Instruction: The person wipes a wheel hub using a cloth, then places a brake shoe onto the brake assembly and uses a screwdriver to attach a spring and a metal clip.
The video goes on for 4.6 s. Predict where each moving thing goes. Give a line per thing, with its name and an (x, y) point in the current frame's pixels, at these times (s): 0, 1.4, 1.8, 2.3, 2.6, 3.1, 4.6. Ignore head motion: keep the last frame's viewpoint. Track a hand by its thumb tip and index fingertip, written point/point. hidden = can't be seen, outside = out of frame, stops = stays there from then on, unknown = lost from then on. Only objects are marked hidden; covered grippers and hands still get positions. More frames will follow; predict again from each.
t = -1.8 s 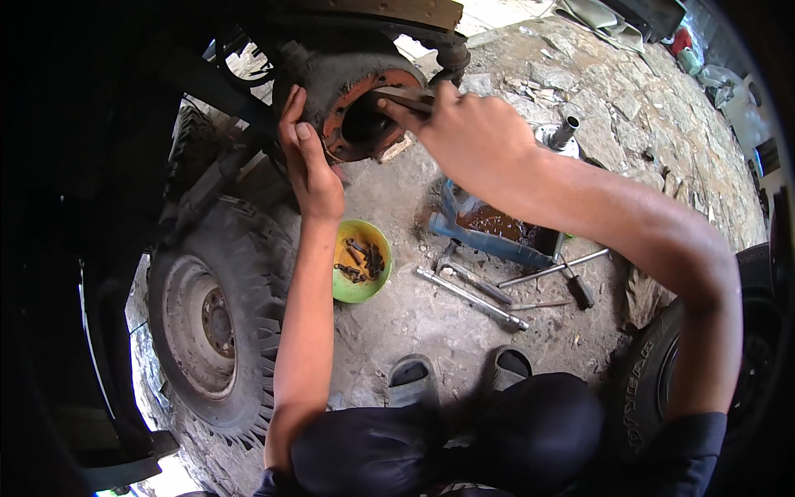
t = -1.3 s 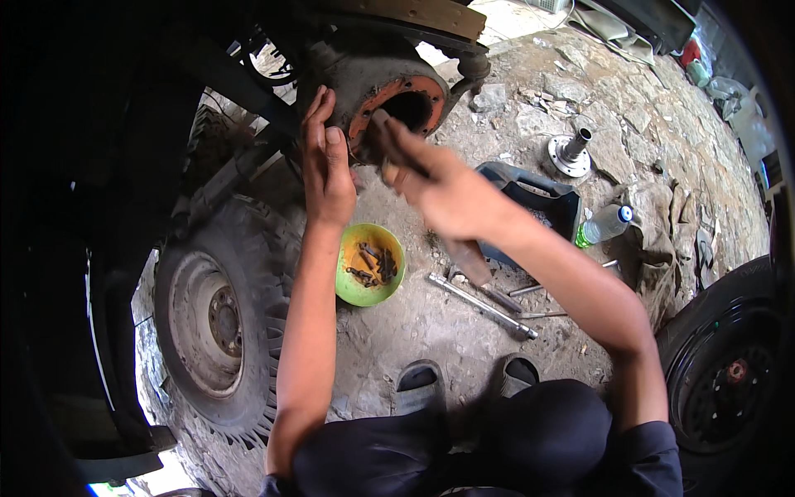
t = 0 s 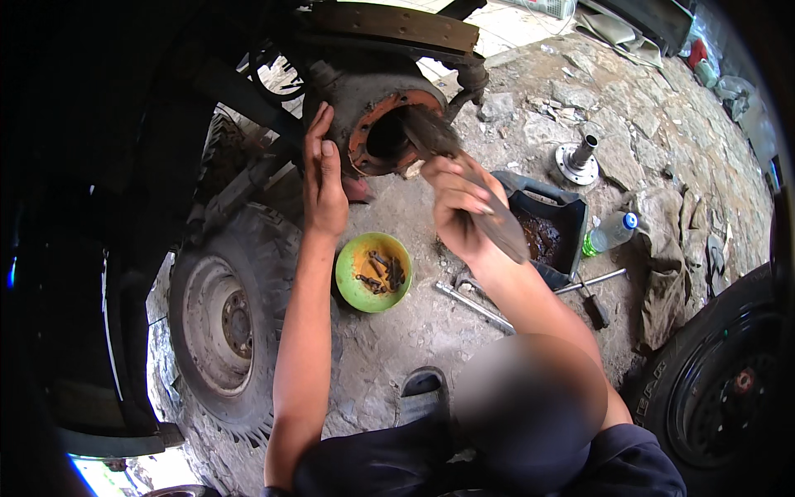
wooden-handled wire brush: (466, 184) (416, 228) (467, 295) (477, 300) stops
beige cloth rag: (665, 258) (665, 258) (665, 258) (665, 258) (665, 258) (665, 258) (720, 284)
right hand: (467, 153)/(464, 169) (408, 255)/(399, 206) (467, 314)/(469, 279) (440, 196)/(421, 143) (403, 191)/(399, 151) (589, 245)/(595, 252) unknown

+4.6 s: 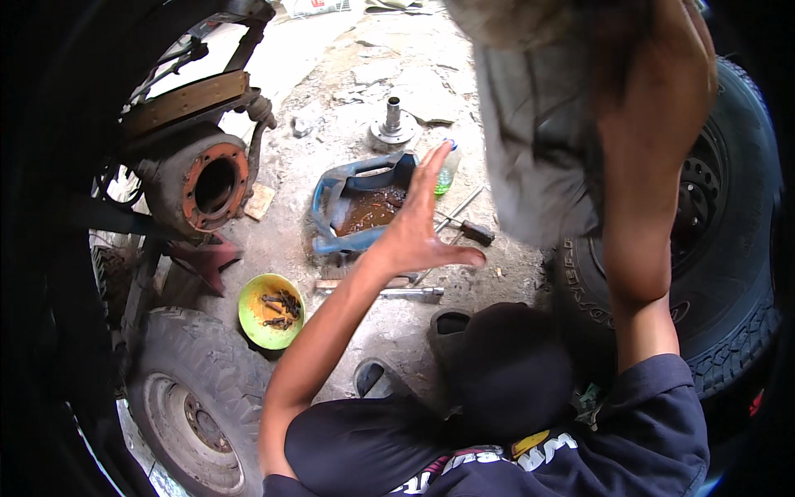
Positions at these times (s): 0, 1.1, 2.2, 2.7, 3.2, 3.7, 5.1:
beige cloth rag: (537, 130) (346, 323) (320, 307) (296, 320) (332, 264) (280, 306) (332, 292)
left hand: (483, 268)/(444, 144) (336, 363)/(319, 332) (317, 366)/(303, 335) (306, 386)/(285, 356) (331, 330)/(317, 309) (289, 375)/(265, 341) (339, 322)/(322, 290)

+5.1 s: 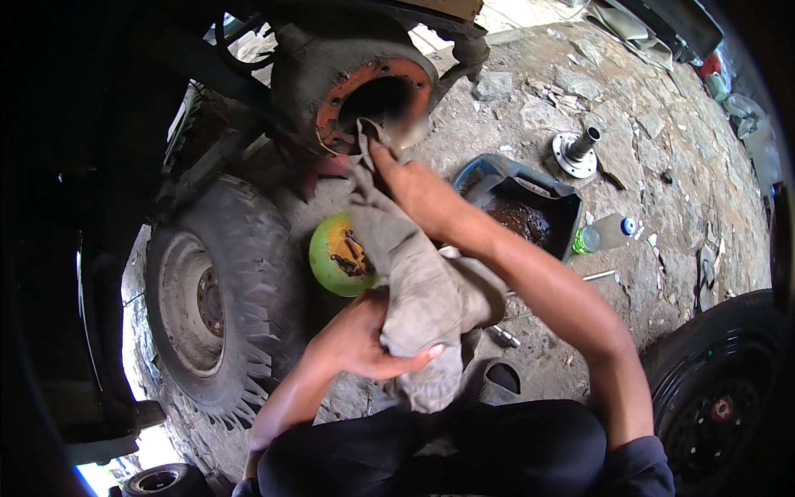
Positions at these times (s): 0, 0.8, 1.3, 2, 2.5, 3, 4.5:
beige cloth rag: (422, 273) (382, 237) (423, 224) (357, 311) (347, 346) (349, 347) (354, 336)
left hand: (432, 355)/(437, 309) (388, 333)/(376, 289) (423, 304)/(420, 270) (329, 335)/(321, 293) (314, 287)/(324, 294) (397, 337)/(384, 316) outside
right hand: (369, 184)/(377, 159) (355, 138)/(356, 120) (445, 138)/(432, 113) (387, 291)/(373, 286) (369, 331)/(364, 321) (450, 319)/(457, 317) outside/(509, 8)

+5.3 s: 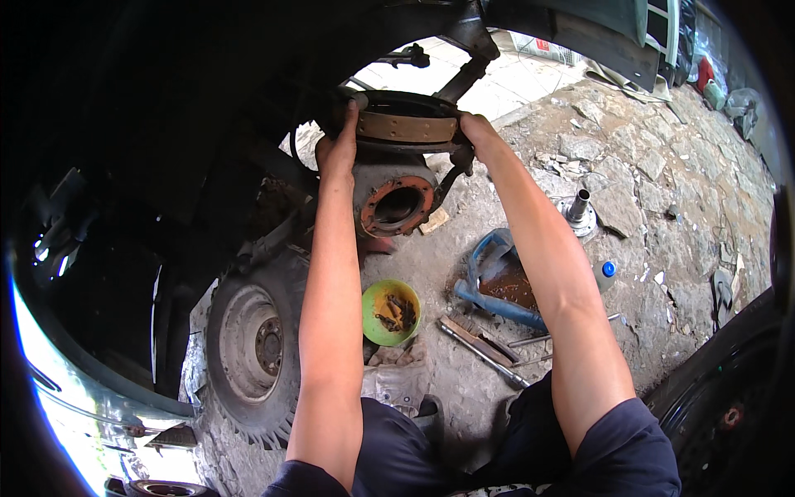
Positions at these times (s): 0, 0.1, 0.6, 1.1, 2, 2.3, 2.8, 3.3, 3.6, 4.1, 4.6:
round brake backing plate with shoes: (405, 124) (405, 124) (402, 116) (387, 121) (387, 150) (388, 163) (371, 162) (369, 159) (368, 159) (367, 160) (375, 159)
left hand: (357, 105)/(337, 119) (358, 104)/(342, 117) (350, 113)/(340, 119) (315, 126)/(318, 123) (316, 159)/(316, 159) (327, 180)/(318, 173) (302, 185)/(309, 181) (297, 172)/(313, 172) (299, 164)/(314, 166) (295, 150)/(309, 153) (299, 145)/(312, 156)
right hand: (449, 106)/(445, 126) (451, 112)/(448, 127) (451, 107)/(473, 115) (444, 124)/(449, 131) (448, 159)/(456, 150) (457, 167)/(462, 158) (425, 166)/(433, 155) (411, 171)/(423, 160) (400, 182)/(411, 170) (396, 187)/(410, 182) (400, 192)/(414, 189)

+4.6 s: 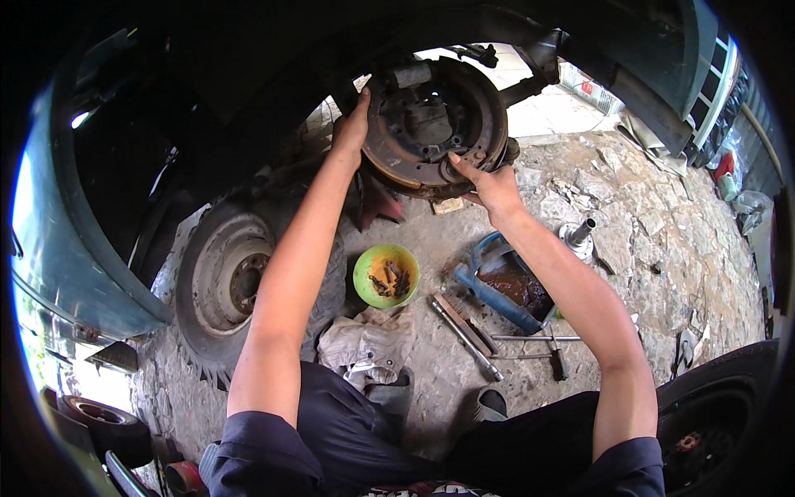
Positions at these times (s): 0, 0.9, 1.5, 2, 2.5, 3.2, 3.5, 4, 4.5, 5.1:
round brake backing plate with shoes: (432, 124) (433, 120) (418, 141) (418, 141) (418, 141) (424, 124) stops
thin flat screwdriver: (519, 357) (519, 357) (519, 357) (509, 359) (500, 361) (435, 207) (439, 201) (448, 201) (456, 198) (445, 200)
left hand: (368, 86)/(368, 103) (360, 112)/(366, 123) (409, 247)/(406, 238) (419, 285)/(418, 270) (404, 279)/(401, 265) (352, 119)/(346, 129) (370, 127)/(364, 135) stops
right hand: (455, 158)/(462, 162) (469, 326)/(470, 314) (485, 338)/(483, 331) (507, 357)/(505, 353) (512, 365)/(507, 360) (479, 219)/(463, 205) (477, 209)/(463, 197) (489, 207)/(470, 197) (487, 199)/(475, 196) (480, 204)/(466, 197)

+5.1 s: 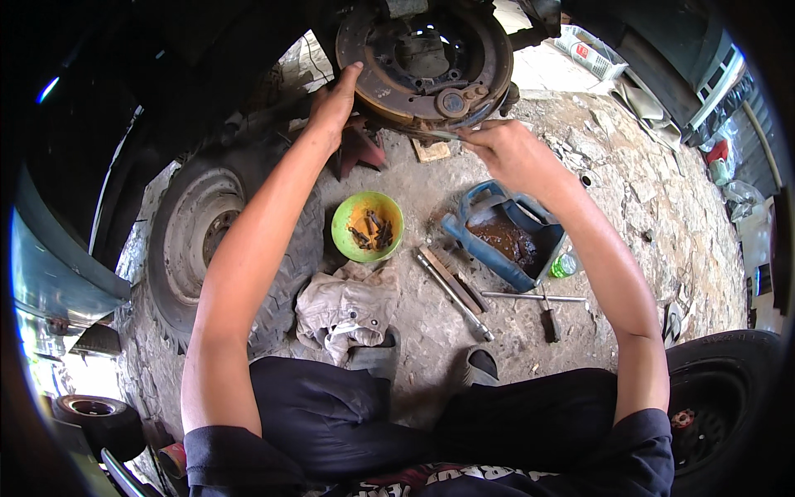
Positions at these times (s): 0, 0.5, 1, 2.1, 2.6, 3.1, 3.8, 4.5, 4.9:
thin flat screwdriver: (450, 135) (455, 134) (483, 134) (518, 128) (477, 194) (456, 190) (461, 198) stops
left hand: (362, 61)/(353, 76) (358, 63)/(349, 76) (361, 62)/(347, 79) (363, 62)/(342, 79) (346, 71)/(352, 94) (423, 197)/(423, 175) (423, 195)/(423, 189) (416, 199)/(406, 196) (419, 194)/(411, 198)
right hand: (484, 146)/(467, 139) (486, 146)/(474, 137) (503, 142)/(492, 136) (540, 137)/(534, 129) (494, 193)/(497, 200) (473, 190)/(479, 208) (472, 196)/(479, 217) (470, 193)/(475, 213) (470, 190)/(474, 211)

